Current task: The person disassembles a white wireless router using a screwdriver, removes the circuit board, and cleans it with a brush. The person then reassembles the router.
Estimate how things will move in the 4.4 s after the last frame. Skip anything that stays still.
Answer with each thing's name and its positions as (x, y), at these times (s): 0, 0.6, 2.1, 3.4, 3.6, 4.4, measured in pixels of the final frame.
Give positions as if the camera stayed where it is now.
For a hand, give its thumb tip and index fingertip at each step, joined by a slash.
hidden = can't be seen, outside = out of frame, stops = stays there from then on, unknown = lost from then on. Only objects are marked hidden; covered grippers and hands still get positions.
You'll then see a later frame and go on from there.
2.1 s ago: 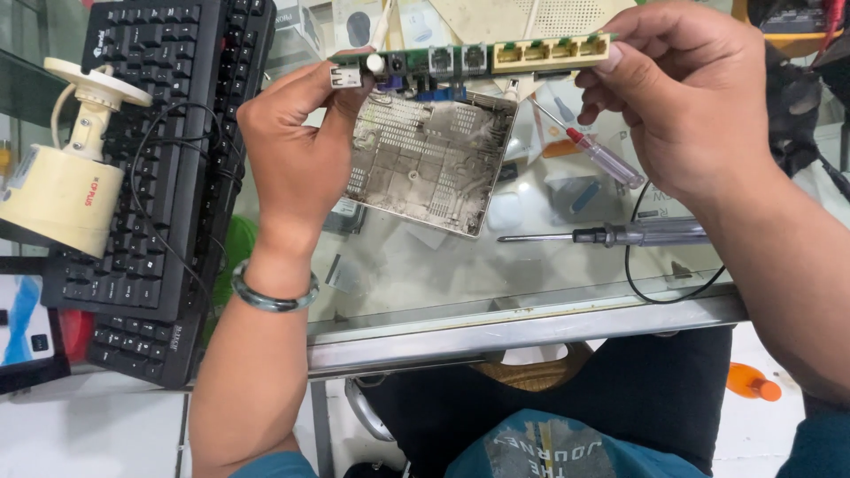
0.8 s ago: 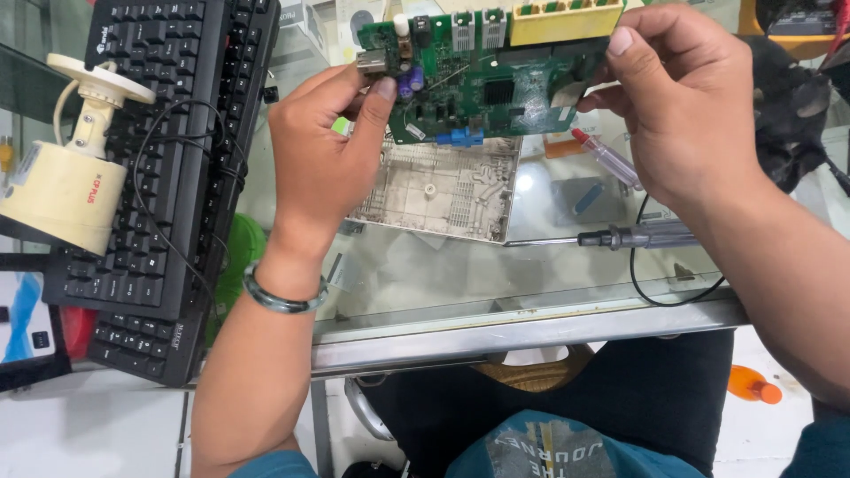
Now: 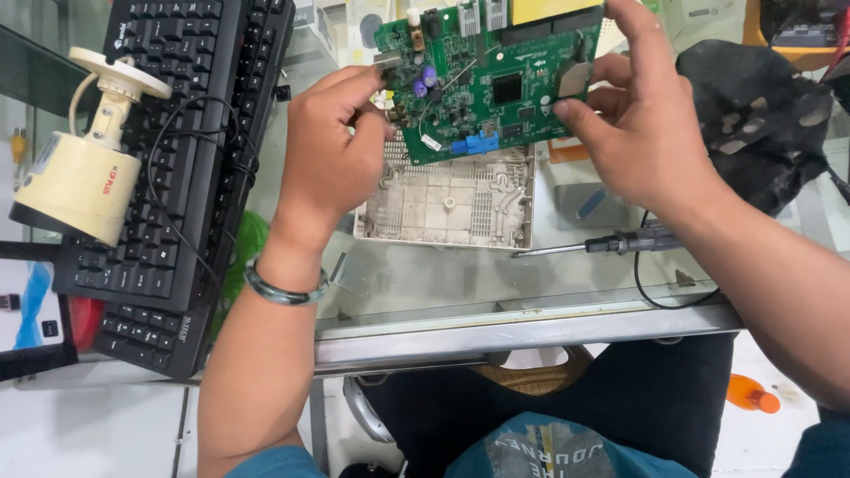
green circuit board: (489, 80) (508, 69) (591, 114) (547, 142) (556, 131) (570, 126)
white router casing with antennas: (446, 189) (446, 189) (446, 189) (431, 169) (417, 164) (415, 150)
left hand: (365, 117)/(383, 133) (401, 121)/(429, 88) (353, 126)/(379, 81) (366, 89)/(324, 2) (358, 80)/(308, 1) (352, 93)/(296, 2)
right hand: (566, 105)/(604, 12) (597, 82)/(636, 5) (661, 69)/(634, 22) (622, 98)/(594, 64) (637, 93)/(614, 59) (661, 92)/(652, 66)

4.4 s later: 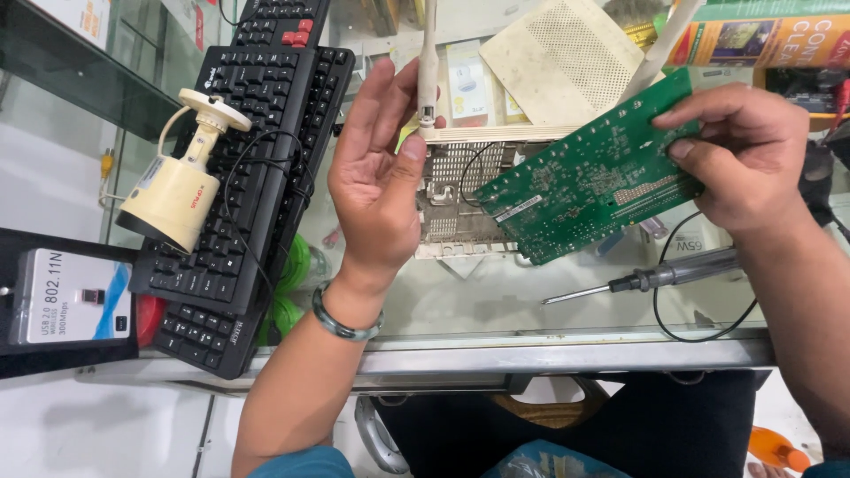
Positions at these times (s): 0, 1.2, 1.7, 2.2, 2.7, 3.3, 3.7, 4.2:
green circuit board: (594, 170) (590, 159) (602, 144) (609, 176) (500, 236) (484, 226) (488, 232) (488, 236)
white router casing with antennas: (478, 186) (481, 146) (470, 150) (479, 134) (465, 105) (474, 107) (483, 105) (490, 113)
left hand: (419, 137)/(383, 68) (388, 116)/(358, 61) (379, 110)/(366, 77) (381, 113)/(368, 87) (370, 124)/(357, 114) (371, 108)/(354, 72) (377, 112)/(357, 71) (385, 113)/(367, 73)
right hand: (677, 145)/(669, 123) (681, 147)/(673, 119) (699, 135)/(690, 100) (687, 186)/(693, 125) (498, 331)/(477, 306) (496, 292)/(463, 285) (591, 150)/(586, 135) (512, 203)/(495, 173)

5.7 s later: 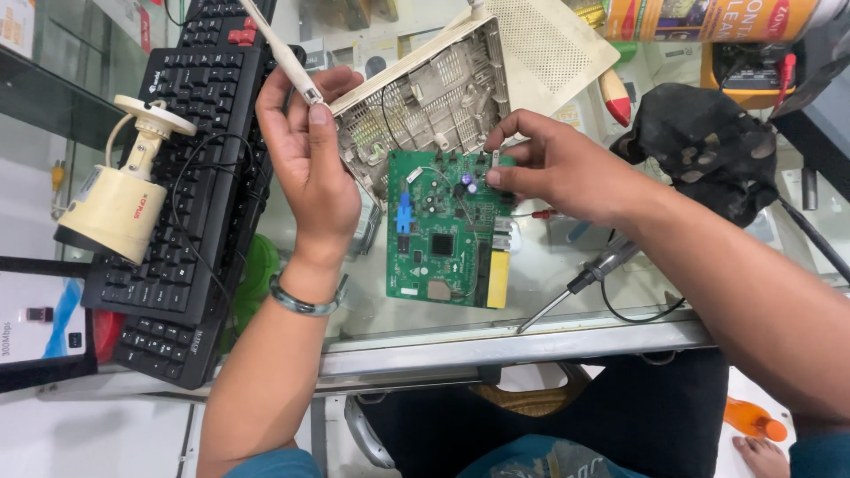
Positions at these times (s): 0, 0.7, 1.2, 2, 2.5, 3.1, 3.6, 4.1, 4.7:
green circuit board: (446, 228) (471, 211) (467, 208) (454, 189) (479, 182) (458, 147) (468, 170) (475, 201) (451, 211)
white router casing with antennas: (422, 106) (420, 105) (411, 86) (413, 77) (397, 117) (372, 165) (320, 137) (364, 136) (401, 115)
left hand: (319, 111)/(297, 69) (329, 131)/(298, 83) (331, 126)/(290, 78) (350, 112)/(289, 61) (302, 104)/(291, 84) (314, 104)/(337, 81) (235, 181)/(244, 155) (270, 177)/(276, 156) (297, 142)/(309, 118)
right hand: (490, 175)/(491, 155) (521, 154)/(504, 132) (522, 153)/(504, 131) (536, 142)/(525, 106) (478, 111)/(468, 97) (434, 87)/(411, 73) (538, 116)/(526, 84) (546, 135)/(535, 90) (503, 139)/(490, 99)

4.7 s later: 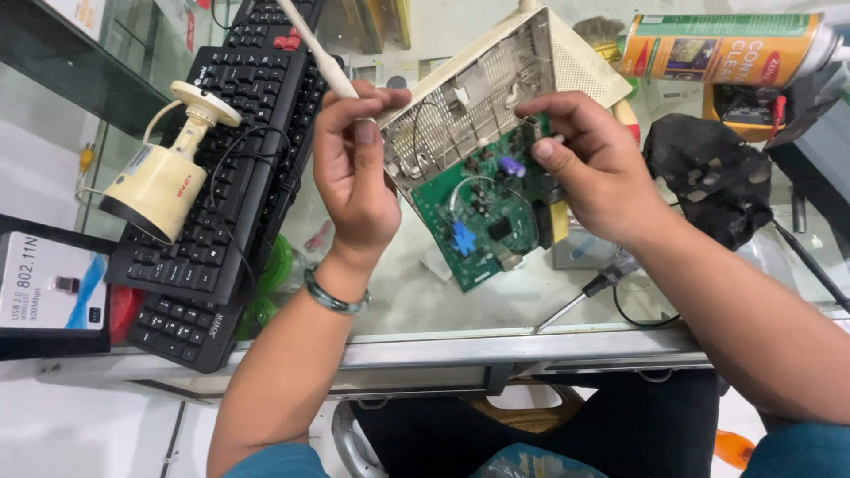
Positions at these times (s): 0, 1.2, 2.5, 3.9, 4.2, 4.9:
green circuit board: (489, 206) (488, 207) (528, 213) (513, 240) (503, 239) (482, 228)
white router casing with antennas: (471, 106) (464, 178) (455, 217) (487, 168) stops
left hand: (366, 127)/(379, 107) (413, 145)/(401, 133) (457, 189)/(452, 167) (449, 203)/(454, 183) (478, 221)/(475, 203) (534, 275)/(503, 306)
right hand: (540, 145)/(527, 111) (526, 136)/(520, 123) (525, 135)/(507, 131) (594, 150)/(557, 146) (615, 168)/(596, 159) (535, 288)/(573, 295)

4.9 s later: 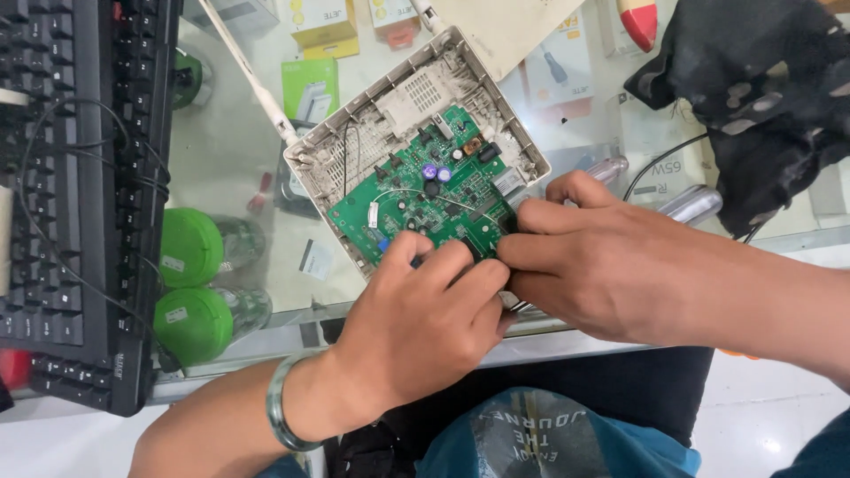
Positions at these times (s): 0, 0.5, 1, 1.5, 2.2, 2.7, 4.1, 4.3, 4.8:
right hand: (508, 286)/(560, 289) (507, 290)/(549, 297) (534, 257)/(559, 267) (527, 265)/(558, 272) (515, 269)/(558, 284) (507, 274)/(540, 281) (503, 260)/(547, 283) (503, 262)/(553, 282) (504, 272)/(540, 283)

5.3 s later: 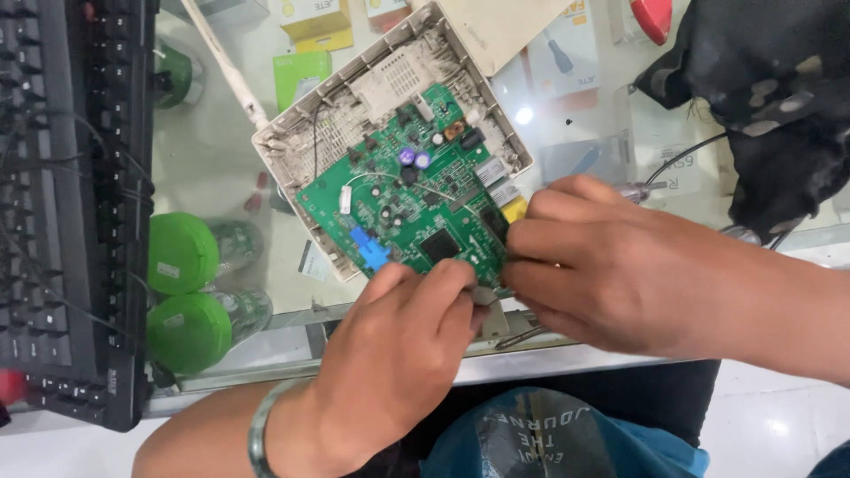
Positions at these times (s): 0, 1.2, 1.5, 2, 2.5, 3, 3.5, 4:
green circuit board: (409, 202) (414, 199) (413, 200) (415, 198) (418, 198) (416, 201) (421, 224) (430, 222)
large gray-handled screwdriver: (718, 251) (718, 251) (718, 251) (718, 251) (718, 251) (718, 251) (625, 304) (644, 236)
left hand: (478, 298)/(451, 326) (477, 312)/(453, 295) (459, 297)/(459, 293) (451, 290)/(460, 293) (460, 290)/(460, 304) (453, 289)/(459, 301) (317, 185)/(335, 126) (320, 130)/(331, 88)
right hand: (513, 293)/(552, 293) (509, 267)/(532, 273) (502, 284)/(517, 279) (505, 277)/(516, 283) (513, 251)/(539, 268) (513, 267)/(539, 285) (660, 331)/(639, 287) (682, 241)/(656, 221)

